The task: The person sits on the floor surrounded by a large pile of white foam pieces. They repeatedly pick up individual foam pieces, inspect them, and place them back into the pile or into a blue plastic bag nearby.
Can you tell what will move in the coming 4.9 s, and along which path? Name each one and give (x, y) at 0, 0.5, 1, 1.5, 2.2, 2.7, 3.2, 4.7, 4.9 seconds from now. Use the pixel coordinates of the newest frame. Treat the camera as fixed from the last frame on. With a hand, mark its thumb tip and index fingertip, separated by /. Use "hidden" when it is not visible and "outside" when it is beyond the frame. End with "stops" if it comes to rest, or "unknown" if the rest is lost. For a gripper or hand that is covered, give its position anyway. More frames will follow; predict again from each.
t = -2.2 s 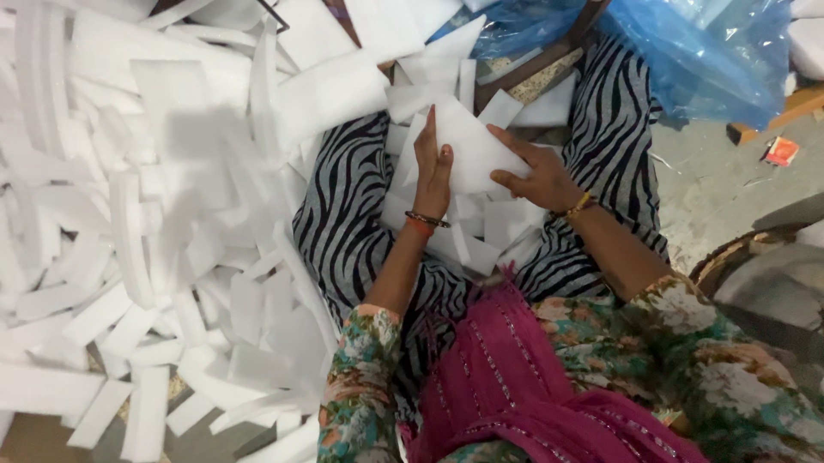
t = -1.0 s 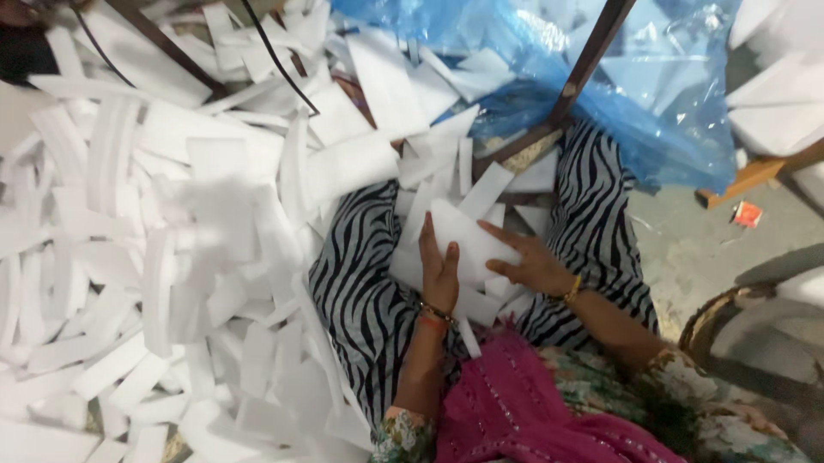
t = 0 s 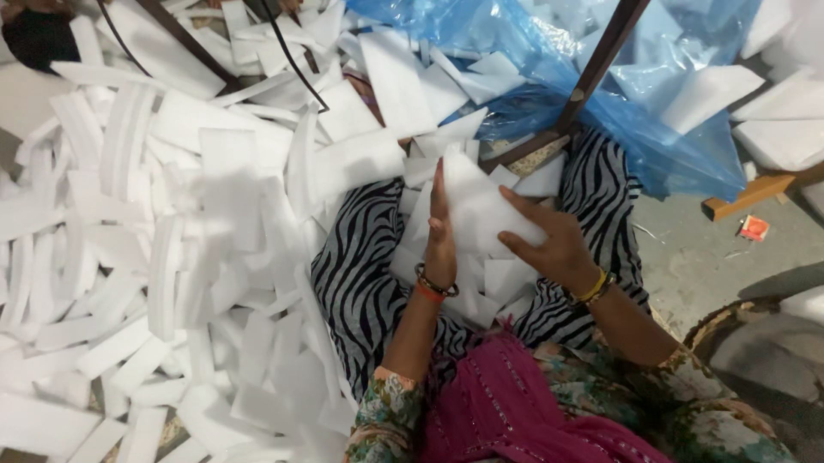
white foam strip with triangular side: (476, 212) (502, 191) (533, 64) (502, 165) (398, 237) (428, 239) (429, 231) (436, 224) (448, 216)
white foam triangle: hidden hidden hidden hidden hidden hidden (509, 215) (480, 227) (478, 228)
left hand: (432, 211)/(449, 166) (429, 171)/(474, 137) outside (474, 187)/(456, 126) (370, 216)/(393, 203) (390, 212)/(411, 201) (389, 212)/(416, 202) (467, 230)/(431, 193) (467, 227)/(434, 192)
right hand: (500, 240)/(504, 191) (528, 207)/(536, 155) (592, 38)/outside (533, 202)/(536, 141) (542, 177)/(535, 179) (510, 247)/(521, 222) (517, 210)/(494, 208) (492, 227)/(483, 200) (498, 212)/(474, 200)

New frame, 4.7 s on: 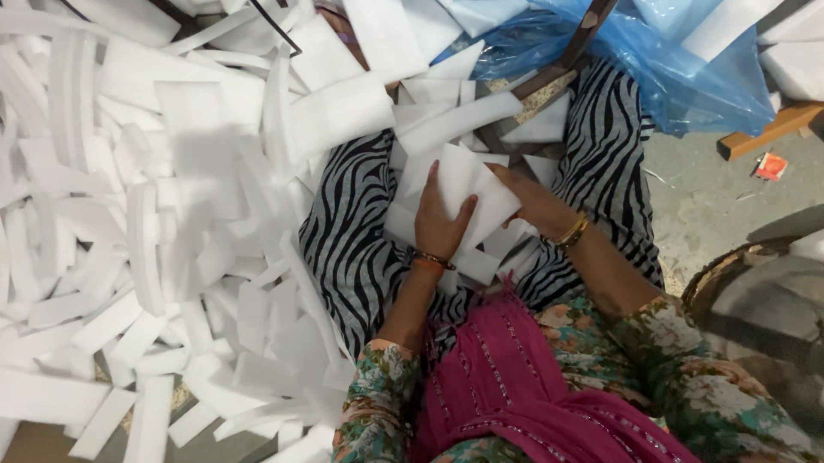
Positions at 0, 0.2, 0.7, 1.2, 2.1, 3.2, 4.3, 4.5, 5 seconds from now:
white foam strip with triangular side: (431, 193) (445, 184) (429, 185) (431, 209) (435, 220) (437, 221) (527, 81) (544, 71) (517, 141)
white foam triangle: (479, 195) (477, 197) (489, 194) (459, 190) (458, 189) (458, 186) outside outside (553, 89)
left hand: (465, 199)/(426, 159) (464, 196)/(428, 158) (439, 178)/(417, 158) (435, 178)/(422, 155) (424, 176)/(411, 151) (416, 183)/(419, 143) outside outside (470, 110)/(465, 27)
right hand: (492, 196)/(481, 165) (498, 180)/(472, 166) (486, 205)/(488, 150) (471, 220)/(468, 162) (468, 216)/(465, 168) (471, 203)/(469, 165) outside outside (566, 127)/(582, 58)

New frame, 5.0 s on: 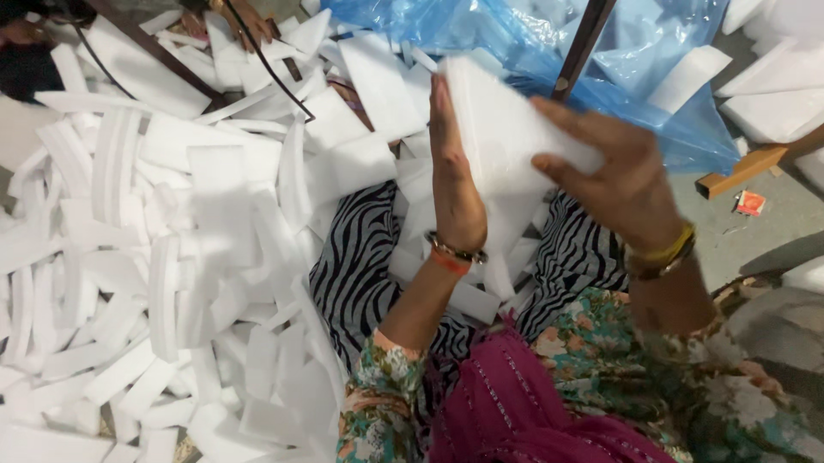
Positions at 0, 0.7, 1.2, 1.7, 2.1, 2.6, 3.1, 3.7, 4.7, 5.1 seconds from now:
white foam strip with triangular side: (489, 174) (450, 243) (477, 155) (435, 169) (452, 188) (478, 187) (462, 214) (466, 215) (492, 141) (484, 96)
white foam triangle: (515, 129) (453, 221) (503, 183) (462, 197) (452, 236) (458, 218) (457, 220) (459, 221) (483, 148) (475, 103)
left hand: (444, 149)/(437, 84) (436, 218)/(416, 193) (461, 226)/(440, 211) (434, 220)/(426, 217) (416, 222)/(420, 221) (447, 222)/(427, 210) (447, 223)/(433, 205) (446, 220)/(437, 201) (470, 148)/(464, 111) (453, 82)/(445, 38)
right hand: (531, 160)/(537, 102) (465, 232)/(463, 198) (503, 194)/(496, 183) (463, 233)/(458, 238) (496, 193)/(504, 172) (504, 190)/(524, 162) (484, 212)/(478, 184) (485, 215)/(477, 186) (532, 147)/(506, 116) (522, 83)/(494, 35)

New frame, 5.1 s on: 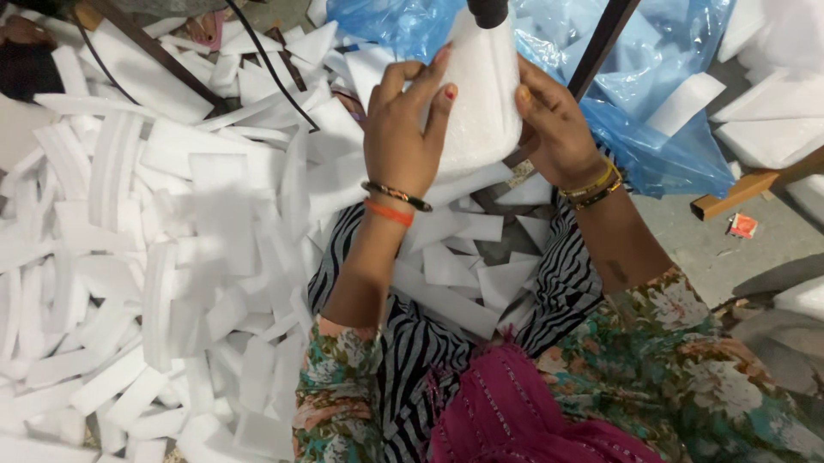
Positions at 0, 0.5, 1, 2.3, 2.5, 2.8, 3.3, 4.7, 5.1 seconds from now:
white foam strip with triangular side: (483, 103) (471, 112) (469, 205) (458, 236) (458, 238) (459, 238) (466, 250) (465, 83) (448, 189)
white foam triangle: (474, 109) (464, 117) (464, 211) (458, 243) (458, 245) (459, 245) (466, 256) (462, 88) (449, 200)
left hand: (454, 89)/(447, 48) (452, 103)/(436, 64) (471, 198)/(447, 165) (459, 246)/(447, 228) (460, 245)/(451, 230) (461, 244)/(453, 228) (466, 241)/(456, 226) (422, 230)/(415, 221) (458, 208)/(428, 173)
right hand: (518, 92)/(492, 48) (508, 103)/(498, 58) (476, 220)/(484, 170) (460, 256)/(458, 214) (460, 263)/(459, 213) (464, 255)/(461, 215) (489, 231)/(470, 214) (515, 42)/(499, 38) (494, 195)/(479, 161)

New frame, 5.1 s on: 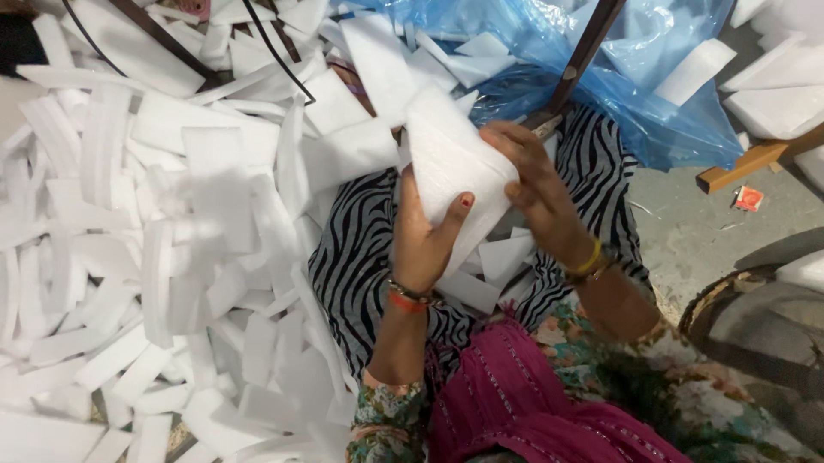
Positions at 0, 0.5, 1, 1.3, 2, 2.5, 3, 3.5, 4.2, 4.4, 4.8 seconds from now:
white foam strip with triangular side: (457, 174) (461, 217) (461, 244) (463, 239) (460, 240) (472, 204) (471, 80) (514, 253) stops
white foam triangle: (457, 186) (461, 226) (461, 249) (463, 245) (460, 242) (472, 207) (470, 84) (514, 257) stops
left hand: (468, 195)/(435, 156) (474, 236)/(453, 212) (473, 248)/(450, 231) (469, 244)/(449, 229) (459, 237)/(443, 223) (446, 184)/(437, 168) (435, 50)/(431, 33) (509, 235)/(498, 222) (508, 243)/(501, 231) (506, 245)/(500, 231) (504, 243)/(495, 224)
right hand: (508, 182)/(492, 143) (487, 233)/(483, 200) (485, 229)/(477, 215) (481, 238)/(474, 215) (497, 213)/(482, 208) (526, 206)/(509, 187) (551, 182)/(522, 188) (558, 193)/(534, 167) (516, 240)/(510, 201) (512, 241)/(508, 201) (531, 231)/(511, 198)

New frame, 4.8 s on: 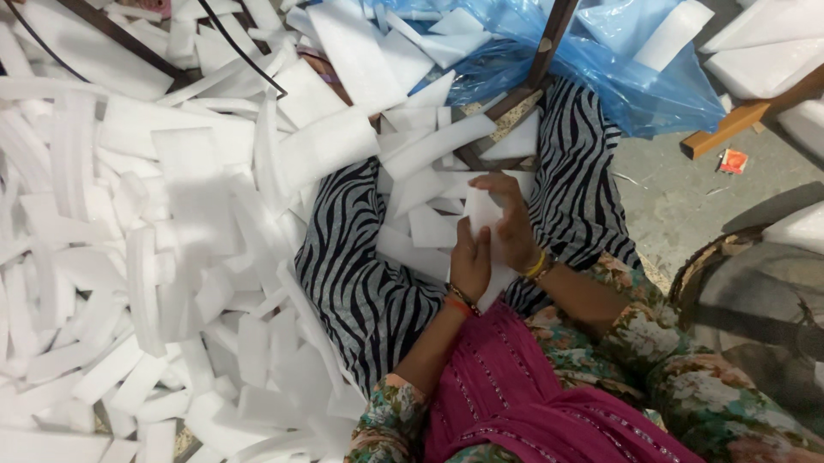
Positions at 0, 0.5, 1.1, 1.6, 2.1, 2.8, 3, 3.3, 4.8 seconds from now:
white foam strip with triangular side: (487, 238) (433, 202) (481, 228) (452, 207) (459, 205) (464, 208) (466, 207) (471, 186) outside
white foam triangle: (489, 251) (433, 205) (472, 228) (446, 211) (453, 209) (462, 212) (464, 211) (469, 192) outside
left hand: (483, 231)/(474, 212) (417, 213)/(412, 195) (441, 226)/(449, 207) (444, 217)/(419, 189) (461, 225)/(424, 188) (449, 215)/(435, 189) (448, 209)/(438, 186) (446, 190)/(446, 162) outside
right hand: (503, 219)/(483, 185) (492, 188)/(473, 197) (499, 191)/(486, 157) (474, 197)/(469, 169) (477, 197)/(475, 176) (483, 196)/(477, 181) (489, 194)/(483, 179) (500, 187)/(495, 164) outside

